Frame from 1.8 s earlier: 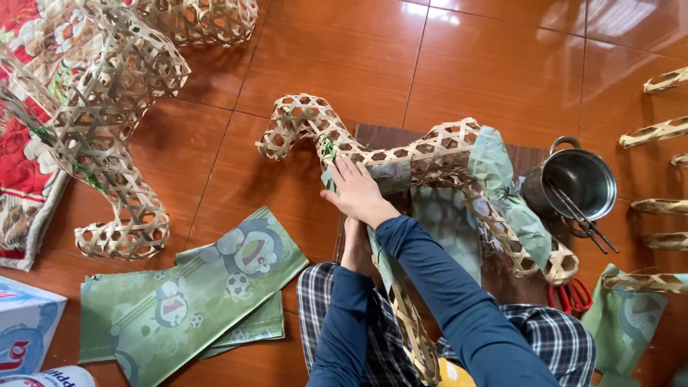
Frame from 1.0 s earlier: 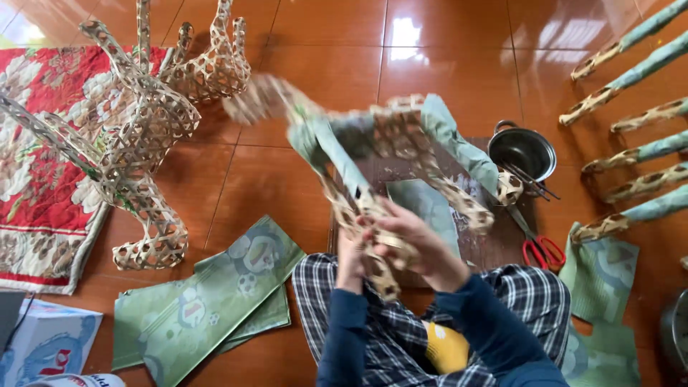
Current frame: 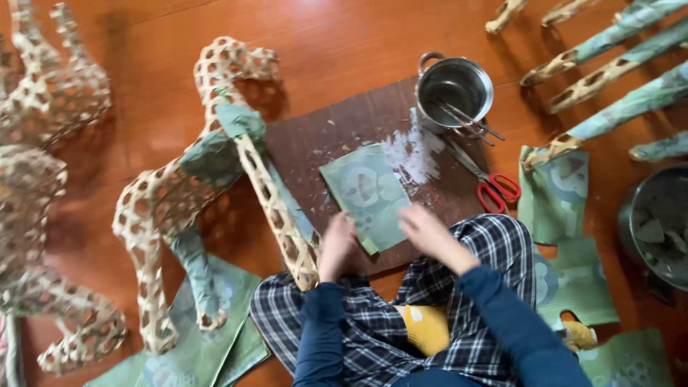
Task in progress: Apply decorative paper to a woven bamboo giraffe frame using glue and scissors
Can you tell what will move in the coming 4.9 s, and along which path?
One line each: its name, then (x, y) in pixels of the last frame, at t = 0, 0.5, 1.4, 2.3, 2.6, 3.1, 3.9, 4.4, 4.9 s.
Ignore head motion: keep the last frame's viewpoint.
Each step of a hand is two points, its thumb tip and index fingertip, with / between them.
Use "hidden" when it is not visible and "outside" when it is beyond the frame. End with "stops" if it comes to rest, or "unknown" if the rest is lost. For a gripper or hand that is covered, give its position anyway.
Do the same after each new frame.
small green cartoon-print paper sheet: (368, 197) (365, 186) (375, 193) (362, 189) (361, 192) (364, 189) (365, 185) stops
dark chopstick-like glue sticks: (471, 123) (471, 123) (471, 123) (471, 123) (457, 131) (444, 125) (411, 222) (345, 193) (350, 173)
left hand: (346, 216)/(350, 213) (361, 219)/(360, 214) (369, 217)/(362, 212) (352, 223)/(344, 218) (347, 219)/(344, 218) (352, 219)/(348, 216) (353, 224)/(349, 218) (348, 217)/(346, 217) (343, 216)/(346, 217)
right hand: (401, 221)/(396, 211) (392, 219)/(390, 192) (407, 205)/(409, 193) (413, 125)/(410, 117) (471, 133)/(474, 134) (454, 136)/(456, 135) (430, 259)/(422, 232) (372, 219)/(357, 201) (372, 213)/(365, 190)

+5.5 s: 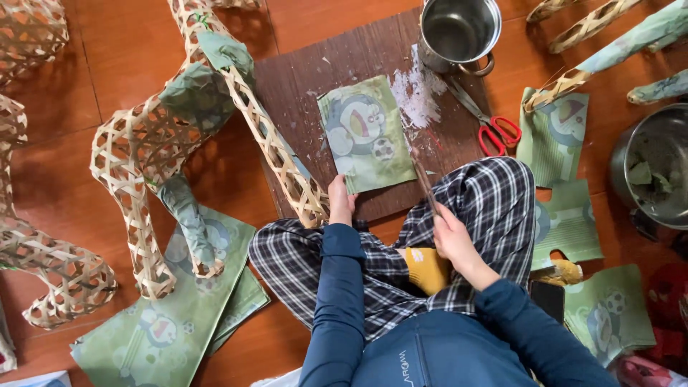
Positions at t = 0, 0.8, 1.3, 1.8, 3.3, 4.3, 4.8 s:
woven bamboo giraffe frame partly covered in green paper: (183, 110) (183, 110) (183, 110) (183, 110) (183, 110) (183, 110) (226, 139)
small green cartoon-print paper sheet: (365, 134) (366, 134) (363, 141) (367, 137) (298, 135) (297, 158) (304, 169)
dark chopstick-like glue sticks: (425, 183) (355, 152) (374, 141) (451, 33) (455, 64) stops
left hand: (342, 171)/(344, 172) (343, 173)/(345, 174) (344, 170)/(347, 169) (354, 163)/(358, 165) (241, 164)/(270, 150) (268, 170)/(270, 175) (281, 113)/(272, 97)
right hand: (434, 219)/(431, 203) (394, 181)/(374, 163) (395, 176)/(391, 163) (450, 76)/(441, 81) (269, 110)/(283, 102) (272, 95)/(280, 89) (272, 122)/(275, 82)

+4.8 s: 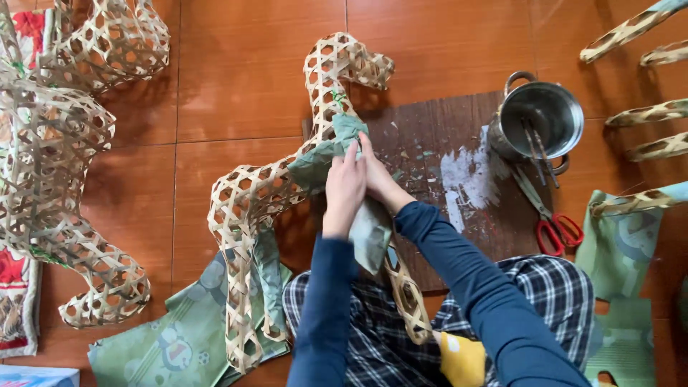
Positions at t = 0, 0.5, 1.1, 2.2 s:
woven bamboo giraffe frame partly covered in green paper: (301, 177) (318, 164) (332, 158) (308, 181)
small green cartoon-print paper sheet: (368, 220) (378, 191) (387, 193) (382, 192)
left hand: (360, 163)/(355, 146) (381, 153)/(357, 125) (380, 148)/(356, 124) (372, 181)/(353, 170)
right hand: (347, 167)/(357, 130) (387, 244)/(378, 193) (416, 204)/(379, 212) (387, 195)/(383, 193)

